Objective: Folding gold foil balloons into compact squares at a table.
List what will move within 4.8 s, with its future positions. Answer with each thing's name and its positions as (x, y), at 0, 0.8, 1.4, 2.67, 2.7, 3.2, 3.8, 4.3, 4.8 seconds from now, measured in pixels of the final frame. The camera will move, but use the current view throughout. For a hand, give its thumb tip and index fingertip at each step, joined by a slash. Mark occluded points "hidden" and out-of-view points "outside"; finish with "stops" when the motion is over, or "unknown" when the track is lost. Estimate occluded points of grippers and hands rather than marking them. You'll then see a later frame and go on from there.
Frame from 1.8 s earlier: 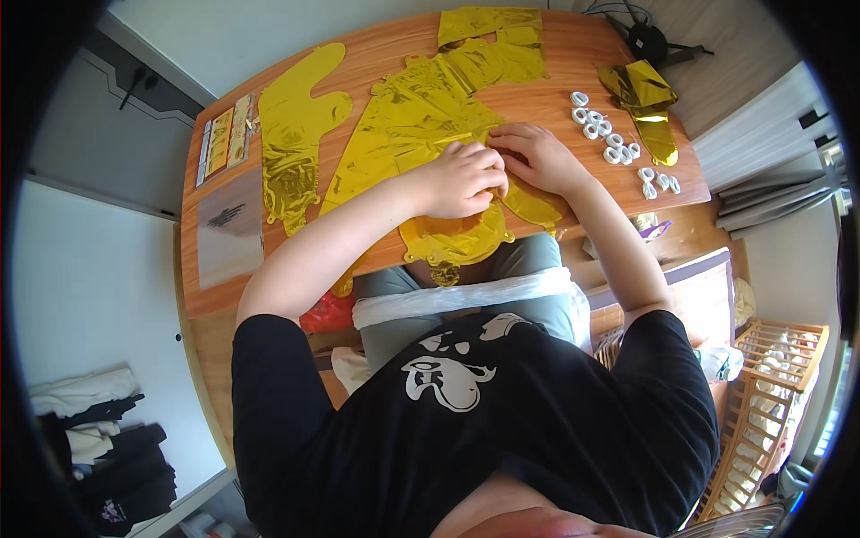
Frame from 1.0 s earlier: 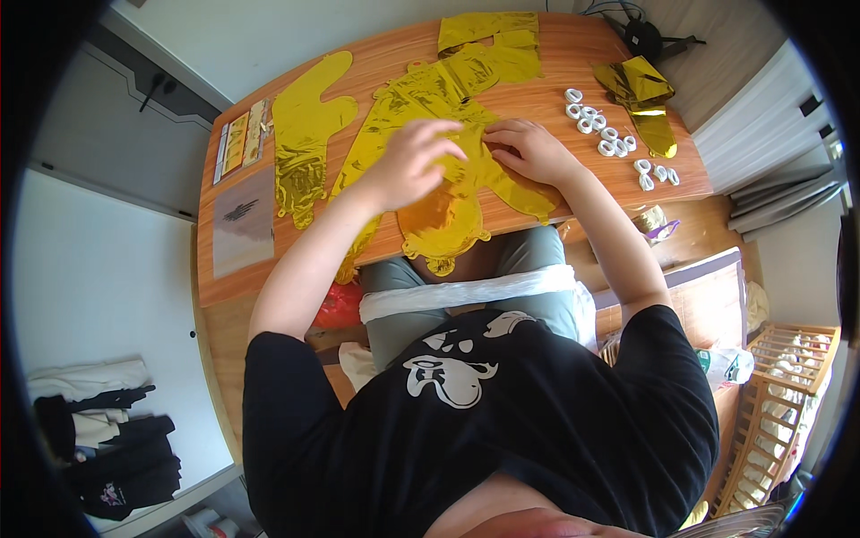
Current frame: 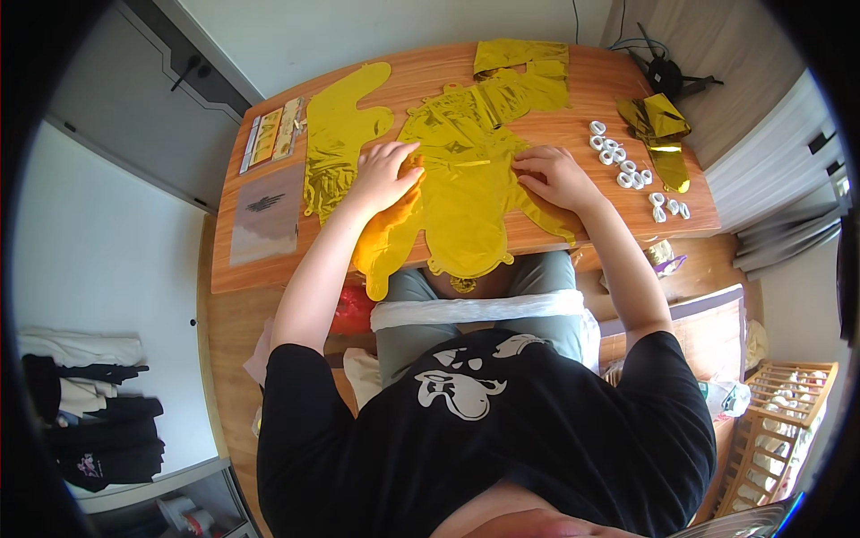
left hand: (419, 173)/(414, 147) (435, 169)/(429, 127) (444, 180)/(447, 142) (447, 191)/(445, 139) (446, 192)/(444, 139) unknown

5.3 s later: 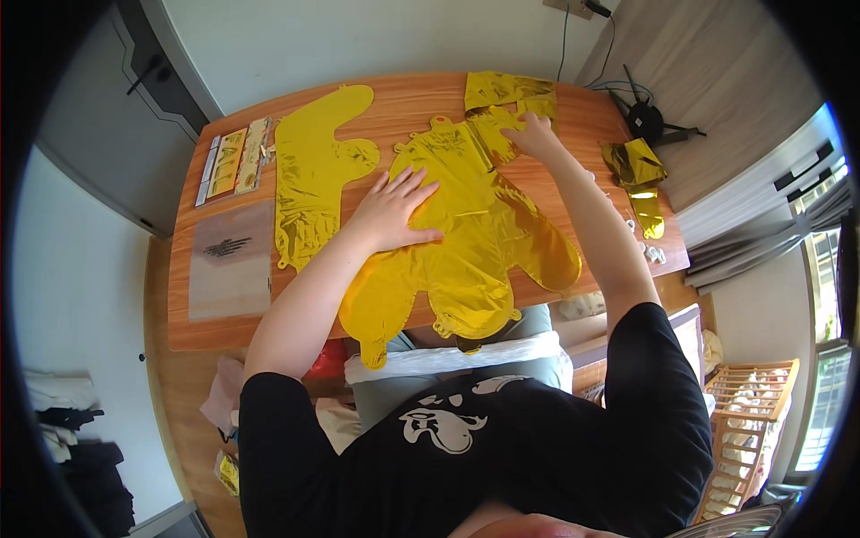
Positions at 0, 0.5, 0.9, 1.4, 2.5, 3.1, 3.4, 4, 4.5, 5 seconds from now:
right hand: (497, 132)/(517, 115) (500, 130)/(510, 115) (467, 120)/(466, 106) (468, 138)/(458, 126) (449, 154)/(442, 131) (447, 153)/(440, 131) unknown

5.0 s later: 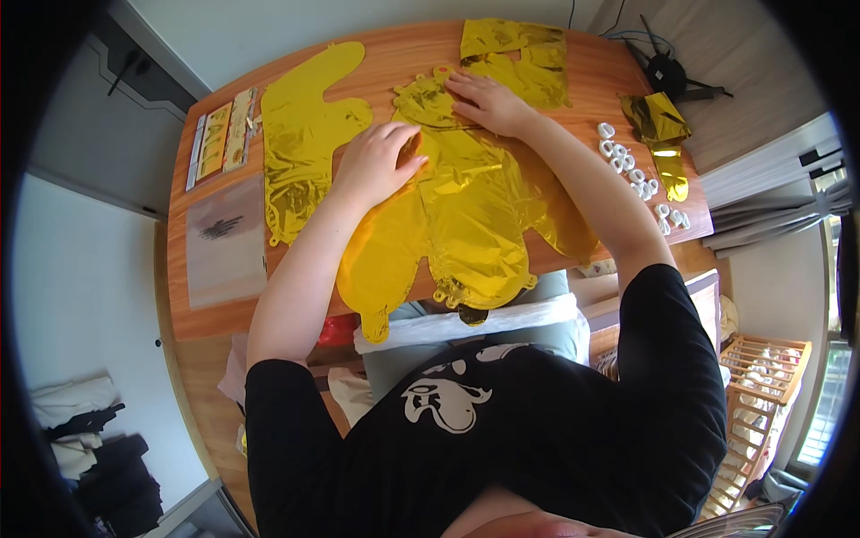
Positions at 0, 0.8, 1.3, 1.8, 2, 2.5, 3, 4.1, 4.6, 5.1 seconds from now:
left hand: (420, 157)/(414, 130) (443, 197)/(451, 146) unknown
right hand: (454, 106)/(447, 79) (452, 107)/(445, 78) (454, 108)/(444, 80) (451, 99)/(448, 68) (475, 69)/(472, 46) (465, 98)/(459, 76) (536, 213)/(528, 198) (504, 298)/(483, 285) (566, 241)/(572, 218) (573, 208)/(584, 171)

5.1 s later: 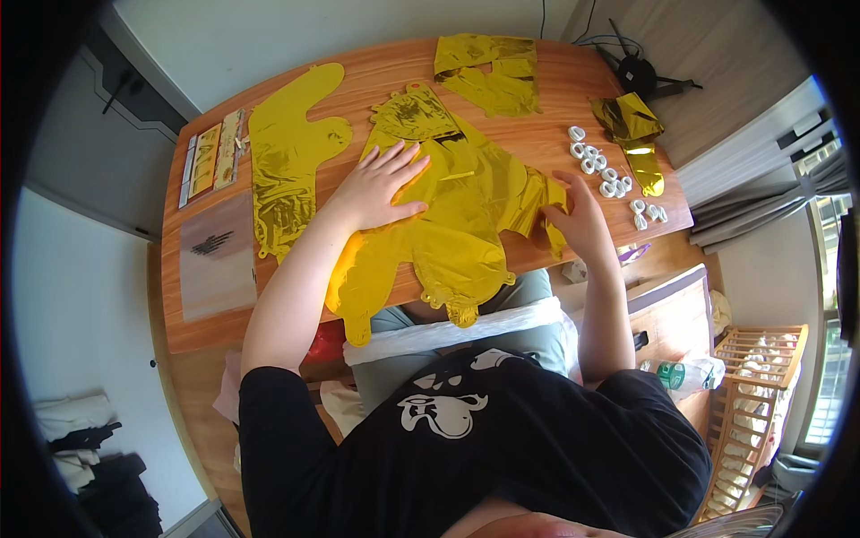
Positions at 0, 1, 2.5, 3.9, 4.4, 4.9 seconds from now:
large gold foil balloon: (441, 195) (429, 197) stops
left hand: (423, 208)/(428, 157) (418, 205)/(426, 155) (409, 202)/(424, 156) (441, 122)/(437, 114) (439, 112)/(434, 111) (468, 201)/(470, 194)
right hand: (548, 211)/(557, 175) (476, 165)/(474, 140) (436, 190)/(440, 139) (426, 191)/(432, 139) (427, 192)/(433, 140) (436, 192)/(432, 141)

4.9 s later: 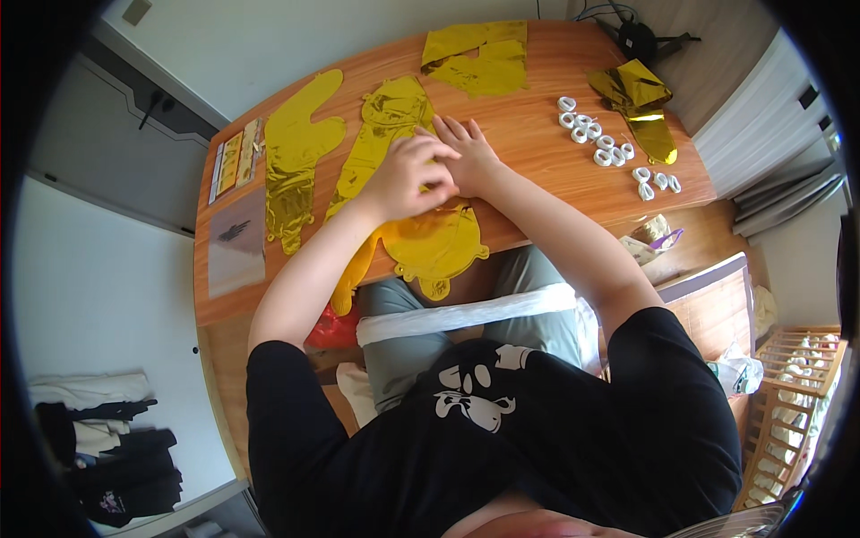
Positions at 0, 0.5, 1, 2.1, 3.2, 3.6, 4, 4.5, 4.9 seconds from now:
left hand: (444, 180)/(447, 173) (459, 237)/(465, 215) (380, 226)/(391, 206) (393, 231)/(411, 228) (430, 235)/(411, 148) (433, 253)/(425, 156) (428, 266)/(433, 165) (308, 250)/(303, 242) (310, 225)/(304, 214)

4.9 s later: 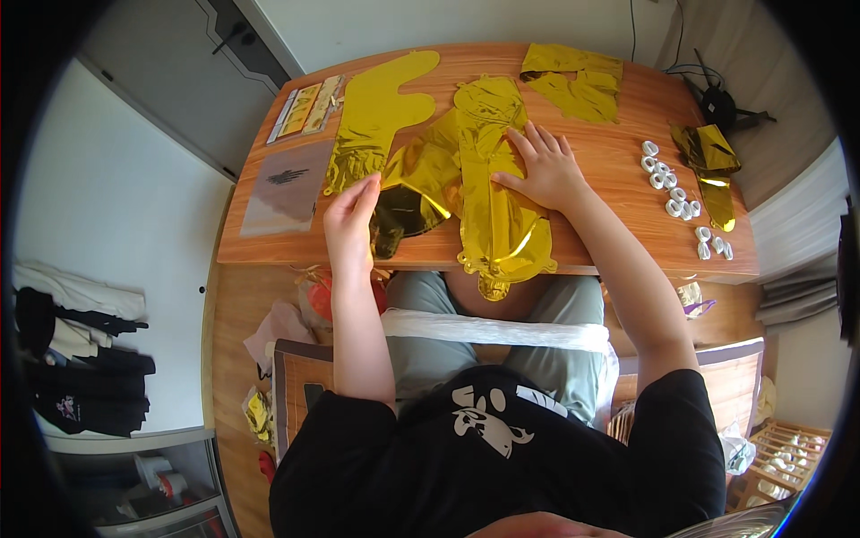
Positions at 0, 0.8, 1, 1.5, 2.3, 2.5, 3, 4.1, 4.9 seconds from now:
large gold foil balloon: (484, 182) (500, 181) (504, 182) (503, 183) (509, 183) (505, 184) stops
left hand: (382, 186)/(378, 174) (480, 176)/(469, 131) (483, 186)/(475, 132) (474, 197)/(470, 137) (496, 211)/(504, 148) unknown
right hand: (495, 177)/(513, 126) (512, 163)/(512, 126) (513, 162)/(512, 126) (516, 158)/(512, 126) (517, 156)/(517, 130) (515, 158)/(513, 135) (531, 163)/(519, 132) (498, 204)/(482, 198) (484, 238)/(459, 211)

